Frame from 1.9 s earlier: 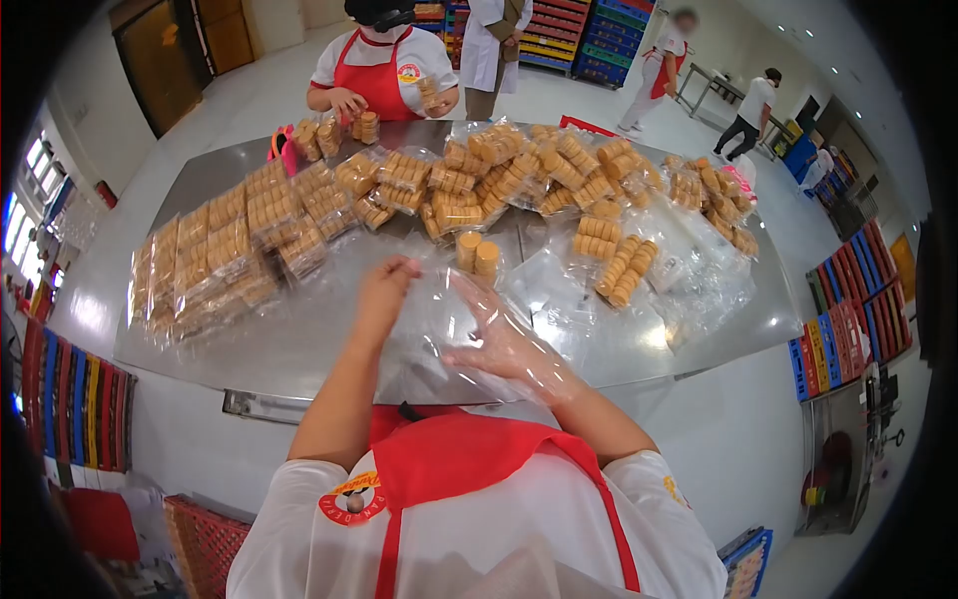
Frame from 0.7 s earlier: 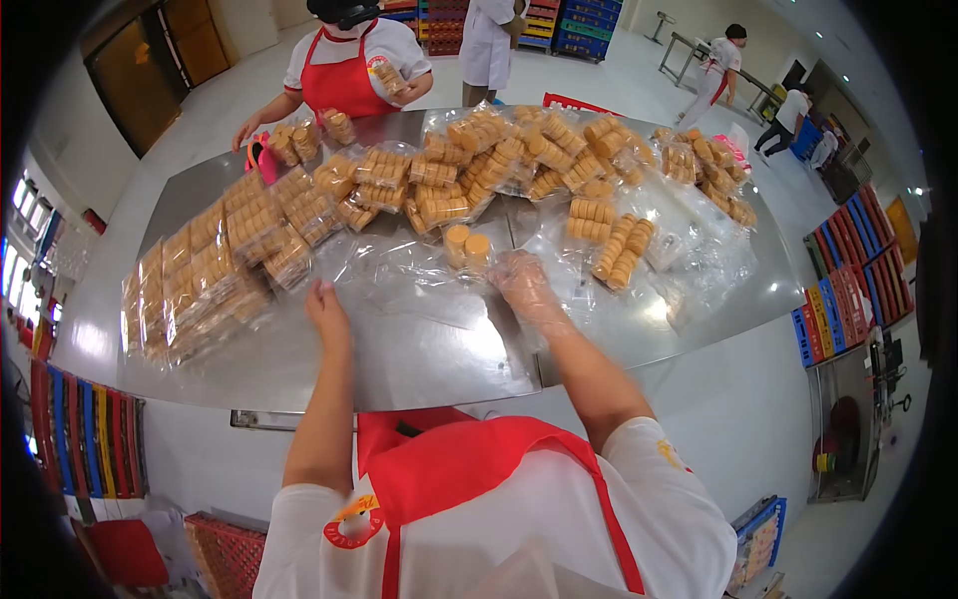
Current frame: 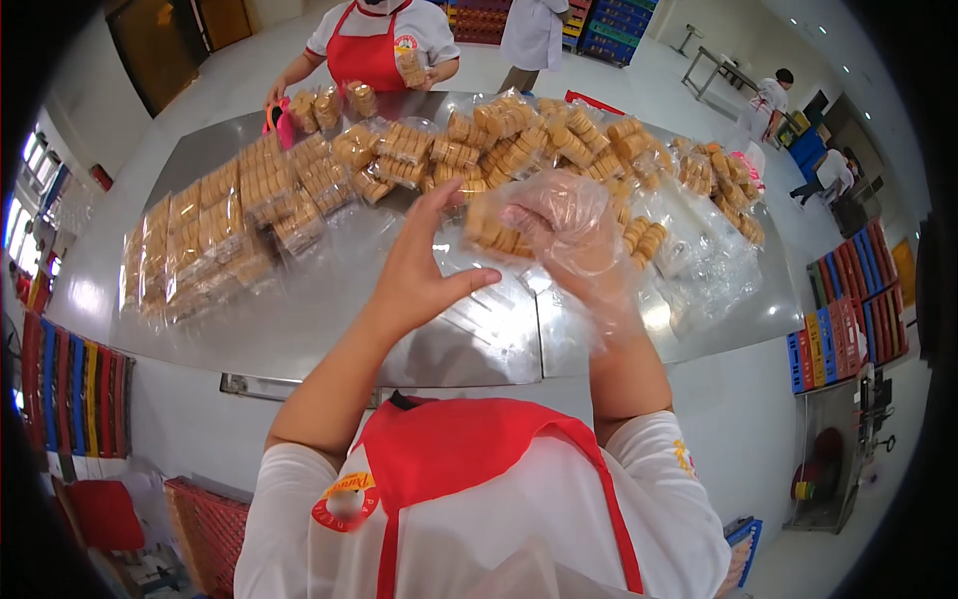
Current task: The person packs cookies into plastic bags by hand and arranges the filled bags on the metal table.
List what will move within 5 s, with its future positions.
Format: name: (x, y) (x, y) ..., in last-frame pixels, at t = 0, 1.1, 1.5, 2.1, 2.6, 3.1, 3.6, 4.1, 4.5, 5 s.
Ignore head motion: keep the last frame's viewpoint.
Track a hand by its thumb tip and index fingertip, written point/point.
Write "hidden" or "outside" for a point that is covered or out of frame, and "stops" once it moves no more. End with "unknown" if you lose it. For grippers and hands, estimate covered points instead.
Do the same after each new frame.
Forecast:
large clear plastic bag: (449, 285) (449, 285) (449, 285) (449, 285) (449, 285) (449, 285) (449, 285) (455, 282) (476, 278) (487, 258)
small wrapped cookie pack: (498, 225) (435, 371) (438, 373) (441, 382) (430, 388) (442, 386) (499, 365) (643, 364) (630, 330) (558, 325)
left hand: (484, 266)/(455, 186) (402, 336)/(403, 343) (412, 340)/(423, 338) (417, 353)/(424, 346) (409, 395)/(420, 375) (422, 372)/(436, 364) (481, 338)/(483, 337) (523, 320)/(531, 309) (506, 313)/(521, 290) (518, 322)/(542, 276)
right hand: (508, 215)/(518, 207) (449, 327)/(452, 342) (453, 320)/(447, 329) (453, 337)/(448, 342) (455, 375)/(438, 368) (461, 383)/(452, 360) (479, 390)/(496, 318) (636, 376)/(610, 327) (613, 343)/(607, 292) (516, 340)/(523, 289)

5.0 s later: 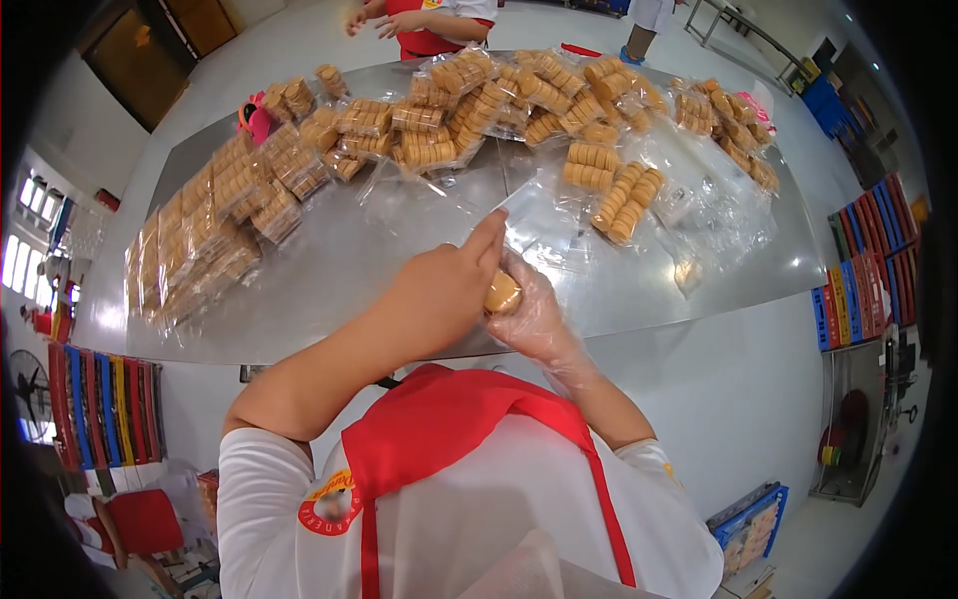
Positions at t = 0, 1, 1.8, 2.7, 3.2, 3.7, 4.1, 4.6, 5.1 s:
large clear plastic bag: (442, 222) (429, 218) (421, 266) (431, 276) (440, 259) (398, 257) stops
small wrapped cookie pack: (501, 291) (388, 192) (383, 246) (376, 234) stops
small wrapped cookie pack: (427, 148) (427, 148) (427, 148) (427, 148) (418, 152) (402, 276) (411, 349) (415, 363) (422, 377)
left hand: (468, 289)/(492, 236) (349, 163)/(361, 148) (433, 321)/(441, 319) (453, 195)/(443, 179) (455, 149)/(446, 128) (356, 266)/(397, 237) (369, 323)/(388, 300) (375, 322)/(383, 318) (389, 363)/(403, 353)
right hand: (474, 308)/(480, 252) (382, 215)/(398, 152) (383, 262)/(367, 241) (491, 312)/(481, 311) (493, 300)/(484, 301) (469, 269)/(463, 236) (421, 291)/(415, 292) (417, 311)/(408, 317) (432, 357)/(420, 338)

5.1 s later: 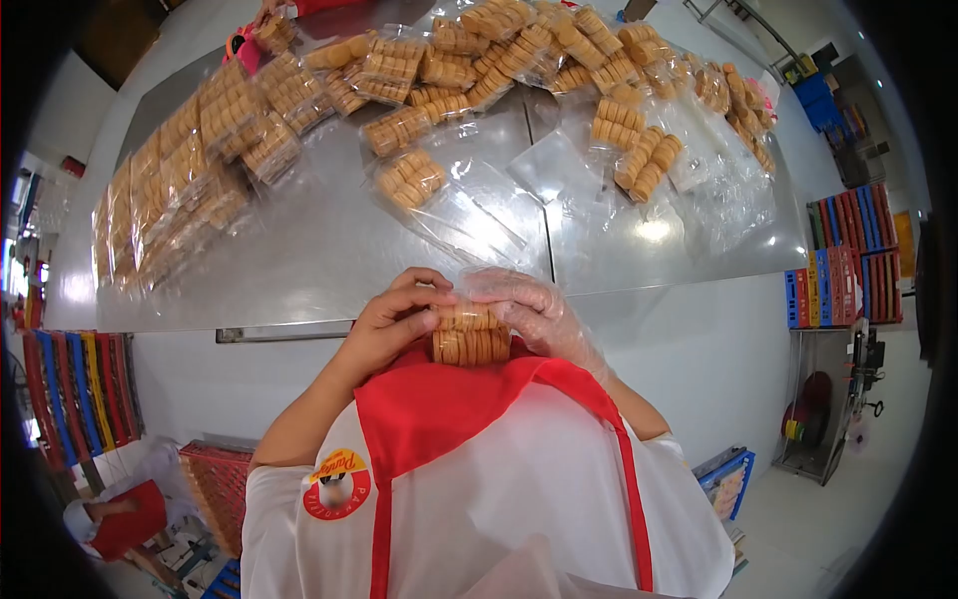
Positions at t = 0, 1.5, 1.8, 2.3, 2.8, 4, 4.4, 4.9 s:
large clear plastic bag: (452, 210) (481, 203) (499, 238) (488, 243) (481, 247) (390, 209) stops
small wrapped cookie pack: (410, 177) hidden hidden (451, 214) (446, 218) (328, 182) stops
small wrapped cookie pack: (470, 334) (602, 228) (566, 271) (506, 248) (478, 241) (359, 194) stops
small wrapped cookie pack: (617, 123) (617, 123) (617, 123) (617, 123) (617, 123) (617, 123) (617, 123) (486, 277)
left hand: (435, 319)/(452, 308) (498, 225)/(527, 189) (529, 243)/(562, 196) (558, 306)/(570, 271) (556, 317)/(564, 279) (381, 286)/(396, 264) (422, 272)/(439, 257) (474, 243)/(464, 215)
right hand: (493, 312)/(475, 291) (627, 264)/(655, 190) (565, 298)/(592, 228) (538, 253)/(554, 252) (510, 248)/(502, 233) (572, 224)/(575, 210) (626, 149)/(626, 138) (516, 199)/(513, 190)

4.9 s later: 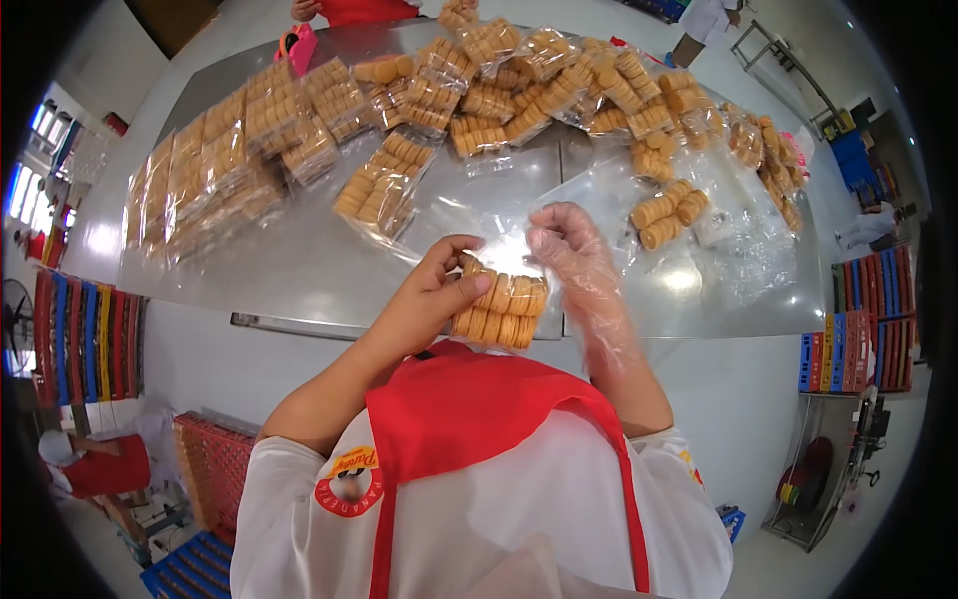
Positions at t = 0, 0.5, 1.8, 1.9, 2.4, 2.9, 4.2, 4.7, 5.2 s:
large clear plastic bag: (412, 225) (412, 225) (412, 225) (412, 225) (412, 225) (412, 225) (416, 240) (442, 256) (440, 250)
small wrapped cookie pack: (359, 195) (359, 195) (359, 195) (359, 195) (359, 195) (359, 195) (367, 214) (386, 226) (388, 214)
small wrapped cookie pack: (388, 208) (388, 208) (388, 208) (388, 208) (388, 208) (388, 208) (394, 226) (411, 241) (414, 229)
small wrapped cookie pack: (498, 307) (477, 337) (471, 356) (472, 360) (483, 362) (488, 343) (520, 275) (450, 257) (448, 250)
left hand: (484, 276)/(481, 246) (443, 287)/(444, 285) (451, 322)/(467, 313) (454, 332)/(470, 322) (458, 350)/(477, 334) (496, 312)/(497, 315) (499, 272)/(513, 224) (531, 327)/(548, 286) (515, 300)/(524, 274)
right hand: (531, 239)/(530, 230) (493, 284)/(492, 283) (507, 326)/(496, 322) (508, 333)/(495, 331) (511, 353)/(501, 329) (475, 360)/(500, 285) (497, 277)/(499, 240) (460, 268)/(460, 239) (476, 256)/(463, 239)

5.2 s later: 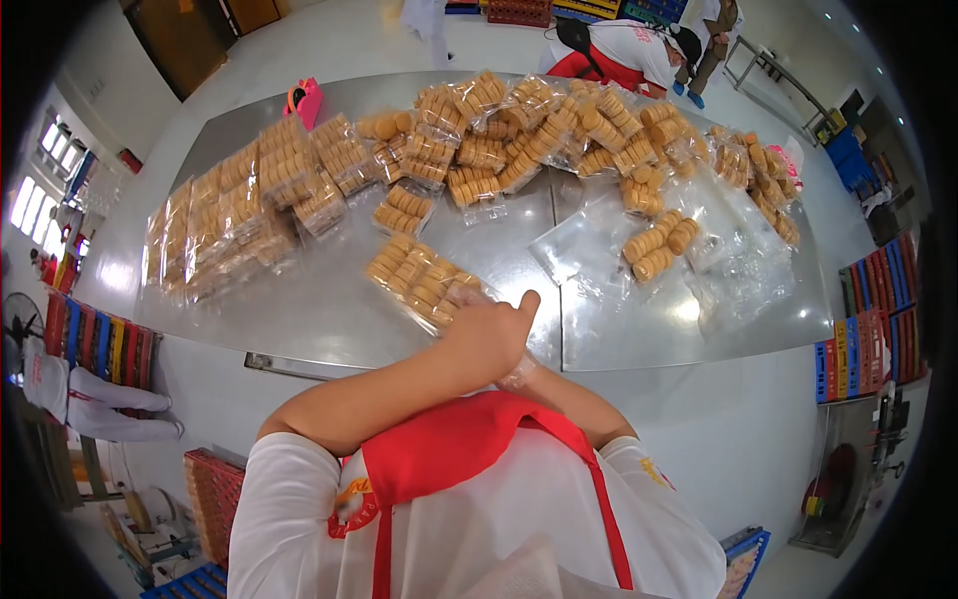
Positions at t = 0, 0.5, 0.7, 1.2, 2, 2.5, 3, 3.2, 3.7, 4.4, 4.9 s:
large clear plastic bag: (442, 295) (485, 281) (478, 280) (474, 280) (473, 271) stops
small wrapped cookie pack: (392, 262) (472, 221) (459, 223) (459, 222) (455, 216) stops
small wrapped cookie pack: (416, 276) (476, 241) (467, 245) (466, 245) (462, 238) stops
small wrapped cookie pack: (449, 295) (483, 279) (479, 283) (478, 283) (480, 275) (470, 266) (471, 278) stops
small wrapped cookie pack: (648, 255) (648, 255) (648, 255) (648, 255) (648, 255) (648, 255) (648, 255) (649, 252) (565, 293) (469, 371) (459, 382)
left hand: (509, 337)/(516, 313) (493, 356)/(490, 346) (507, 387)/(513, 379) (433, 256)/(421, 239) (445, 256)/(428, 236) (439, 252)/(440, 231) (409, 294)/(415, 284) (415, 295)/(419, 287) (519, 299)/(502, 227) (444, 326)/(443, 328) (434, 341)/(439, 342)
right hand: (473, 299)/(462, 283) (467, 301)/(457, 264) (460, 313)/(452, 276) (457, 275)/(458, 265) (448, 261)/(448, 258) (459, 296)/(458, 283) (673, 283)/(665, 286) (675, 263)/(671, 268) (580, 254)/(587, 249) (491, 317)/(478, 325) (472, 340)/(465, 349)

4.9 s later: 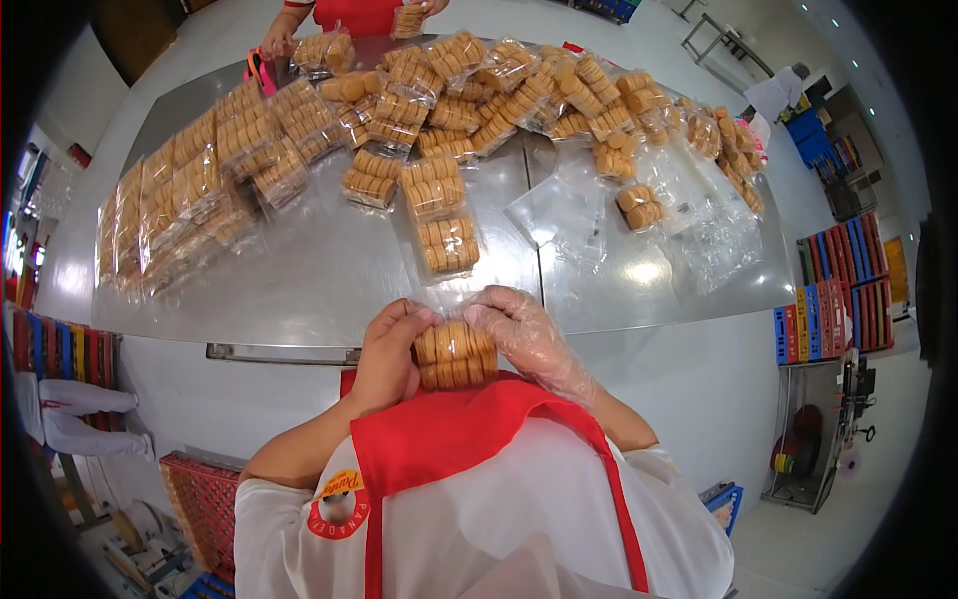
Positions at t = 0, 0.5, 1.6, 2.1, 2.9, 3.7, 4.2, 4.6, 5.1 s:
large clear plastic bag: (445, 237) (445, 237) (445, 237) (445, 237) (462, 244) (484, 259) (470, 216) (450, 283) (352, 284)
small wrapped cookie pack: (430, 174) (430, 174) (430, 174) (430, 174) (439, 183) (460, 203) (441, 204) (450, 350) hidden
small wrapped cookie pack: (436, 198) (436, 198) (436, 198) (436, 198) (447, 208) (471, 227) (474, 208) (454, 312) hidden
small wrapped cookie pack: (448, 243) (448, 243) (448, 243) (448, 243) (464, 248) (488, 262) (473, 268) (456, 275) hidden
small wrapped cookie pack: (455, 355) (456, 361) (461, 365) (545, 312) (519, 318) (519, 283) (480, 269) (425, 250) (333, 291)
left hand: (425, 313)/(430, 314) (426, 317)/(427, 319) (456, 395)/(441, 343) (514, 310)/(502, 316) (482, 315)/(508, 282) (530, 333)/(542, 299) (529, 266)/(549, 223) (422, 258)/(378, 162) (341, 331)/(319, 242)
right hand: (470, 310)/(461, 319) (472, 316)/(461, 321) (492, 326)/(466, 333) (565, 312)/(542, 274) (526, 305)/(513, 282) (538, 301)/(522, 290) (514, 301)/(510, 286) (434, 214)/(442, 204) (341, 285)/(363, 278)

